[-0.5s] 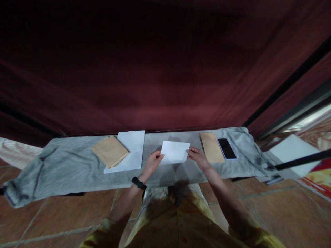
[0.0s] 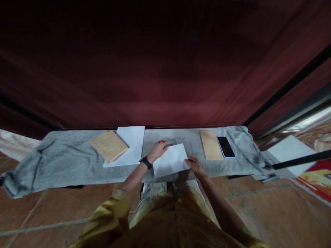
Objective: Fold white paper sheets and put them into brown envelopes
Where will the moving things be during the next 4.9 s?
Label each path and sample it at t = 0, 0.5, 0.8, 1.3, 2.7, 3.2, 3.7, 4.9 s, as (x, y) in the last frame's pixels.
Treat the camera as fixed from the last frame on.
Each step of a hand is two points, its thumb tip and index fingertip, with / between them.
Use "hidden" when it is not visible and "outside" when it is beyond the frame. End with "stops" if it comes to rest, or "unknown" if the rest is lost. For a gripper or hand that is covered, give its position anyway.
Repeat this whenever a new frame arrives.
left hand: (169, 150)/(171, 148) (175, 166)/(174, 157) (174, 166)/(174, 157) (174, 167)/(174, 158) (172, 161)/(174, 152) (173, 163)/(173, 155) (175, 165)/(175, 156) (171, 161)/(171, 152)
right hand: (185, 160)/(186, 162) (189, 161)/(189, 161) (182, 159)/(181, 154) (180, 151)/(177, 147) (175, 158)/(174, 152) unknown

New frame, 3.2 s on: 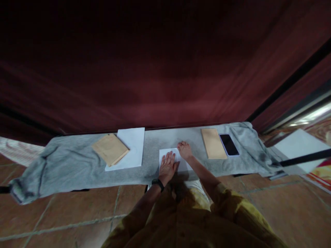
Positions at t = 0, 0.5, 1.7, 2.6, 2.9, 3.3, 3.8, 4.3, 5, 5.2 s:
left hand: (175, 164)/(174, 155) (177, 166)/(176, 157) (173, 162)/(172, 153) (174, 164)/(174, 155) (169, 164)/(165, 156) (178, 163)/(175, 154) (175, 164)/(173, 156) (173, 160)/(171, 152) (171, 161)/(167, 153) (177, 163)/(175, 155)

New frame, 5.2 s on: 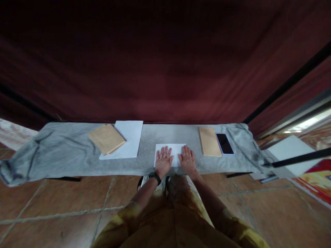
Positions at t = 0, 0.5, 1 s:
left hand: (172, 157)/(171, 149) (168, 159)/(168, 150) (162, 151)/(163, 144)

